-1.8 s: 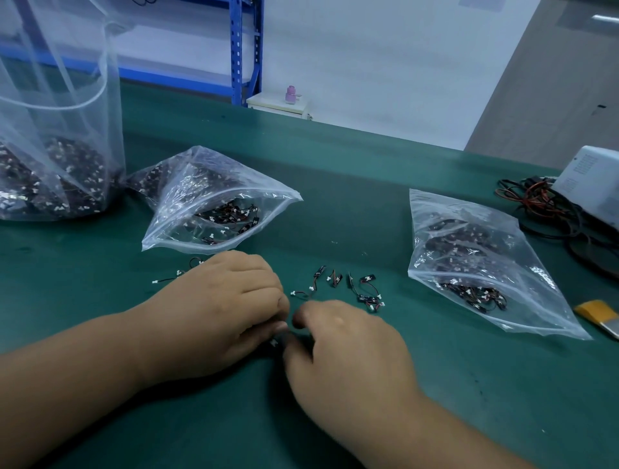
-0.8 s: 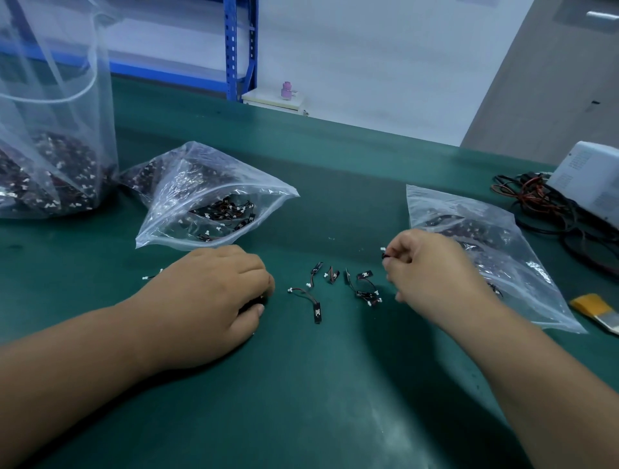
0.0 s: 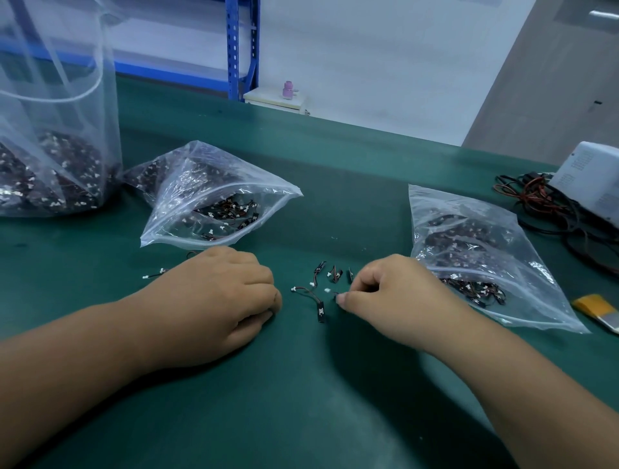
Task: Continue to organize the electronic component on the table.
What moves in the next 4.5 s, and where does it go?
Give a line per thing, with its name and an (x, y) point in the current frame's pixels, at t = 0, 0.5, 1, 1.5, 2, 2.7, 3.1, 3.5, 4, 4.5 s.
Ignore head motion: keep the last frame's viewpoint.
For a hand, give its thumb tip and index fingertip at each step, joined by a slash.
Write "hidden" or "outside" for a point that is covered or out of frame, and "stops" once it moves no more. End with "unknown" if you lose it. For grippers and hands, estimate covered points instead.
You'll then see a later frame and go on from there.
tangled bunch of wired components: (251, 305) (252, 306) (251, 307) (252, 300) (250, 309) (268, 311) (259, 319) (252, 326) (252, 328) (253, 333)
left hand: (269, 312)/(267, 315) (250, 310)/(247, 309) (254, 311)/(255, 310) (269, 318)/(268, 290) (259, 312)/(259, 314) (274, 313)/(276, 304) (265, 313)/(276, 314) (285, 345)/(269, 326) (279, 336)/(273, 323) (278, 336)/(259, 333)
right hand: (343, 295)/(346, 298) (379, 292)/(371, 294) (372, 273)/(372, 277) (351, 267)/(347, 270) (318, 302)/(312, 310) (324, 289)/(330, 303) (351, 270)/(359, 280) (367, 259)/(367, 276) (279, 326)/(295, 321) (281, 324)/(293, 324)

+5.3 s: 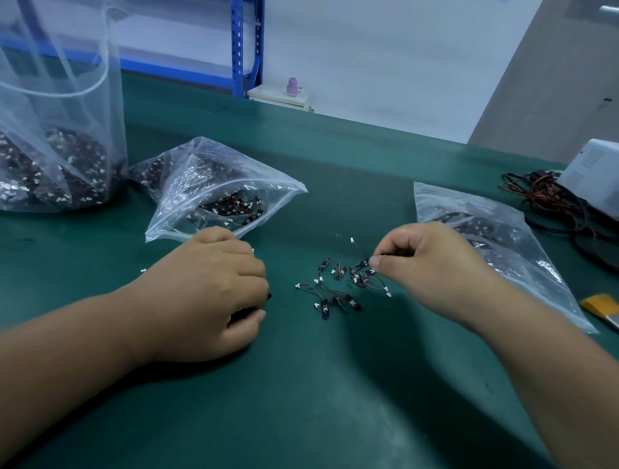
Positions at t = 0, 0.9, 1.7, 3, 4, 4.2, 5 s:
tangled bunch of wired components: (244, 313) (245, 308) (249, 311) (250, 310) (254, 299) (256, 297) (260, 303)
small cluster of wired components: (340, 286) (340, 286) (319, 273) (344, 281) (471, 252) (459, 252) hidden
clear zip bag of components: (488, 248) (488, 248) (488, 248) (488, 248) (500, 245) (497, 245) (484, 262)
small black wired component: (366, 263) (370, 328) hidden hidden hidden hidden hidden
left hand: (262, 312)/(240, 311) (265, 315)/(255, 310) (266, 313)/(255, 314) (267, 312)/(257, 314) (280, 313)/(272, 293) (280, 309)/(273, 287) (266, 316)/(264, 305)
right hand: (369, 259)/(377, 270) (381, 228)/(394, 254) (303, 271)/(311, 266) (338, 277)/(366, 294) (479, 237)/(491, 259) (444, 246)/(459, 252) (261, 306)/(277, 306)

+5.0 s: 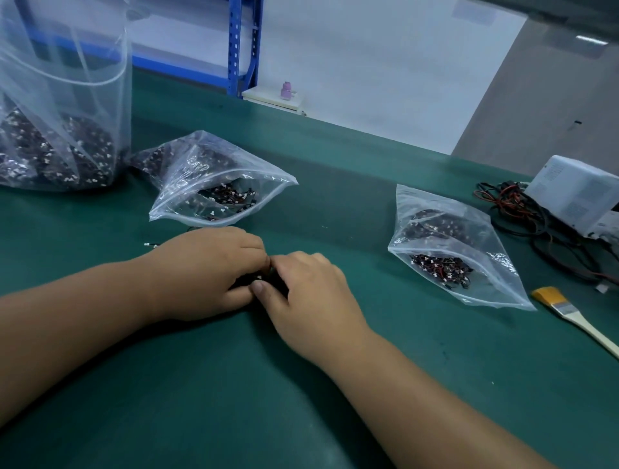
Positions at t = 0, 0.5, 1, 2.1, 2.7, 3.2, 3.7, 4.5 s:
small black wired component: hidden hidden (273, 272) (277, 274) (300, 256) (324, 242) (330, 229) (332, 230)
left hand: (258, 288)/(257, 281) (260, 287)/(274, 267) (266, 286)/(271, 273) (265, 284)/(269, 280) (257, 280)/(270, 273) (254, 281)/(265, 278) (259, 283)/(260, 283) (260, 285)/(260, 284)
right hand: (254, 279)/(268, 282) (260, 278)/(267, 284) (268, 279)/(274, 279) (279, 277)/(273, 280) (300, 255)/(297, 260) (330, 243)/(329, 245) (335, 240)/(335, 241) (333, 241)/(337, 238)

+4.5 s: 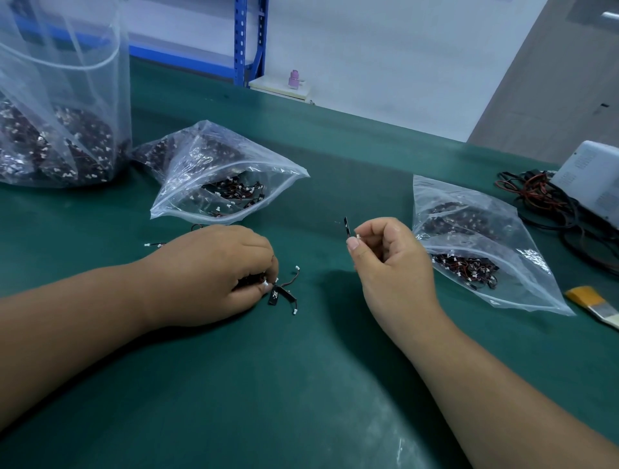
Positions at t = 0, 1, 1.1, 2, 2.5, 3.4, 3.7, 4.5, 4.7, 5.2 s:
small black wired component: (347, 227) (336, 259) (336, 259) (336, 259) (336, 259) (343, 266) (332, 274) (344, 265) stops
small black wired component: (286, 295) (285, 297) (290, 297) (361, 238) hidden hidden hidden hidden hidden hidden
right hand: (348, 238)/(353, 236) (291, 290)/(294, 297) (300, 288)/(297, 297) (372, 242)/(367, 246) (362, 260)/(359, 256) (328, 274)/(325, 267) (336, 270)/(338, 279) (358, 275)/(348, 251) (360, 270)/(348, 266) (368, 249)/(370, 267)

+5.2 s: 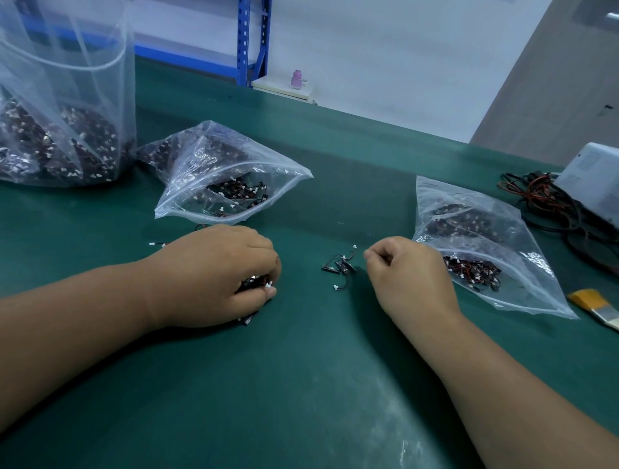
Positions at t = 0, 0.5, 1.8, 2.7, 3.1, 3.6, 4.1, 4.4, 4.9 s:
tangled bunch of wired components: (254, 285) (257, 274) (268, 291) (265, 301) (265, 305) (263, 293) stops
small black wired component: hidden hidden hidden (314, 260) (332, 237) (367, 232) (359, 276) hidden hidden
small black wired component: hidden hidden hidden (290, 273) (318, 288) stops
left hand: (273, 292)/(266, 290) (277, 293)/(275, 277) (289, 294)/(283, 291) (283, 276)/(282, 282) (280, 280)/(279, 289) (285, 287)/(279, 291) stops
right hand: (371, 250)/(373, 268) (374, 256)/(373, 272) (289, 285)/(297, 300) (328, 252)/(328, 266) (359, 238)/(359, 258) (387, 232)/(383, 245) (367, 239)/(376, 259) (347, 251)/(349, 243) (349, 238)/(357, 226)

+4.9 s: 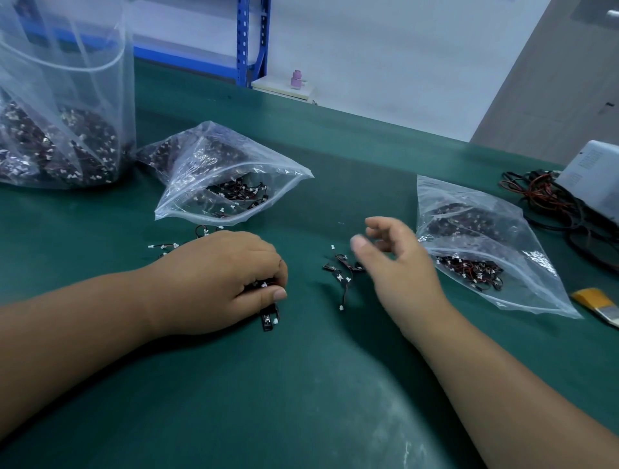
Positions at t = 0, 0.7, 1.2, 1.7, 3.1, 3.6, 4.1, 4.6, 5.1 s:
tangled bunch of wired components: (264, 294) (264, 293) (264, 293) (261, 298) (272, 291) (281, 297) (276, 293) stops
small cluster of wired components: (344, 268) (348, 267) (348, 269) (343, 272) (352, 245) stops
small black wired component: hidden hidden hidden hidden hidden (292, 293) (292, 296) (296, 285) (302, 279)
left hand: (287, 291)/(280, 292) (290, 292)/(281, 292) (290, 291)/(283, 291) (269, 311)/(284, 294) (284, 288)/(279, 292) (288, 286)/(284, 290) (288, 288)/(284, 293) (283, 290)/(283, 293) (290, 293)/(288, 289)
right hand: (350, 239)/(358, 226) (344, 278)/(347, 246) (330, 276)/(352, 243) (351, 278)/(330, 267) (279, 305)/(289, 298) (273, 306)/(298, 310) (281, 298)/(297, 306) (300, 282)/(307, 297) (309, 274)/(312, 286)

